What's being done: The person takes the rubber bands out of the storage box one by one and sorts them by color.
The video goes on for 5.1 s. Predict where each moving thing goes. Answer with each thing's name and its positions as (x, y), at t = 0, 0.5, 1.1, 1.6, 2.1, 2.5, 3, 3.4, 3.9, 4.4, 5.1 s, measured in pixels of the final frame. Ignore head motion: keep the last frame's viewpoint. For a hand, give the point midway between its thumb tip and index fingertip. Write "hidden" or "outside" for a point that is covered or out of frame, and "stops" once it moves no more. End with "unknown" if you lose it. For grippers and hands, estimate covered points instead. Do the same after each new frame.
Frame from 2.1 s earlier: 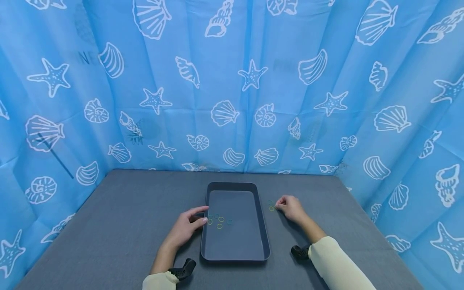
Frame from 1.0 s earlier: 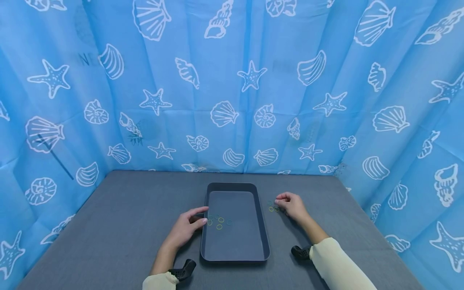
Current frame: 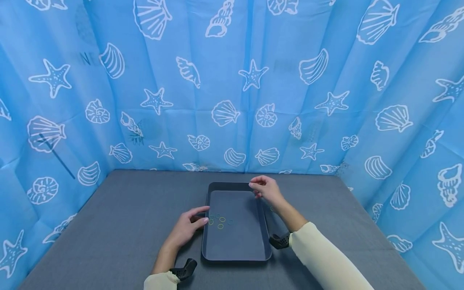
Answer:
yellow rubber band: (223, 219) (223, 219) (223, 219) (223, 219) (222, 219) (222, 219) (223, 219) (224, 214) (232, 205) (251, 194) (275, 203)
right hand: (255, 183) (238, 192) (226, 206) (225, 215) (225, 218) (226, 219) (227, 219) (227, 213) (237, 202) (255, 193) (280, 202)

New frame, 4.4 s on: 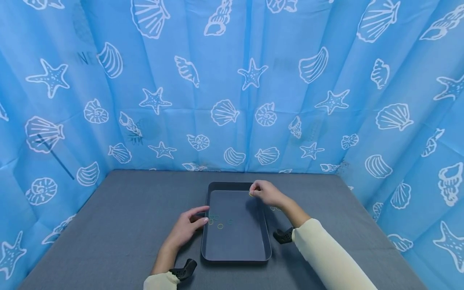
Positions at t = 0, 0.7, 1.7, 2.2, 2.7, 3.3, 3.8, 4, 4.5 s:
yellow rubber band: (251, 194) (275, 203) (283, 208) stops
right hand: (255, 193) (280, 202) (288, 207) (289, 207) (281, 198) (262, 193) (250, 198) (245, 201) (232, 213)

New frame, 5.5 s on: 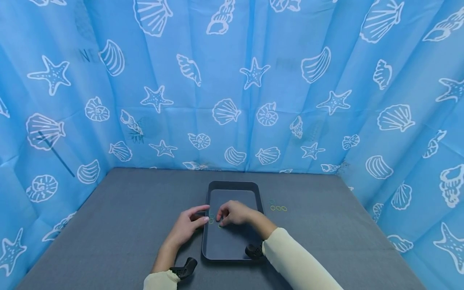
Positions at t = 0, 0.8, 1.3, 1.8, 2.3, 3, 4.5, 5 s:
yellow rubber band: (220, 226) (221, 225) (221, 224) (222, 223) (225, 210) (252, 192) (287, 206) (290, 207)
right hand: (224, 223) (225, 225) (226, 224) (226, 221) (230, 208) (257, 189) (292, 204) (295, 207)

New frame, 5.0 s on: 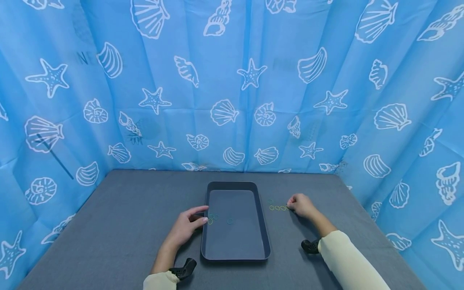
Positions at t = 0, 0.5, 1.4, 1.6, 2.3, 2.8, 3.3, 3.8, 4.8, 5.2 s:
right hand: (293, 207) (294, 207) (291, 199) (288, 195) (273, 180) (261, 177) (248, 181) (233, 192) (231, 216) (232, 219)

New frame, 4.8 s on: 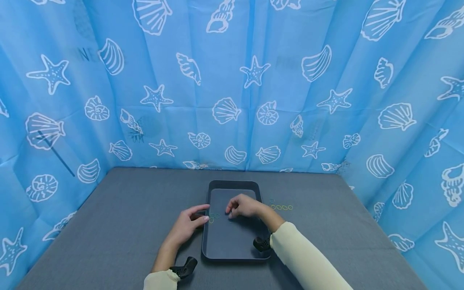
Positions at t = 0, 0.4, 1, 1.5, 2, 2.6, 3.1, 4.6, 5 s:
green rubber band: (231, 220) (231, 220) (229, 220) (230, 218) (233, 205) (248, 192) (261, 190) (278, 201) (278, 201)
right hand: (233, 215) (234, 218) (235, 220) (234, 216) (238, 203) (252, 190) (266, 187) (283, 201) (282, 201)

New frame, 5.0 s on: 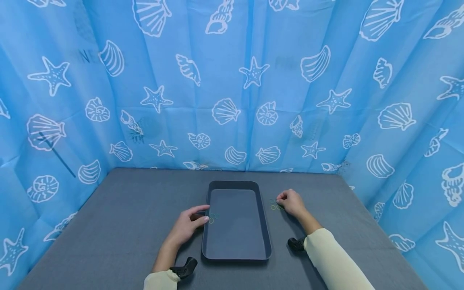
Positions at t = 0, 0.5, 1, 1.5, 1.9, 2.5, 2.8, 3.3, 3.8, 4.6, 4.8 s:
right hand: (282, 201) (283, 200) (283, 192) (273, 185) (264, 183) (249, 188) (241, 195) (230, 206) (223, 214) stops

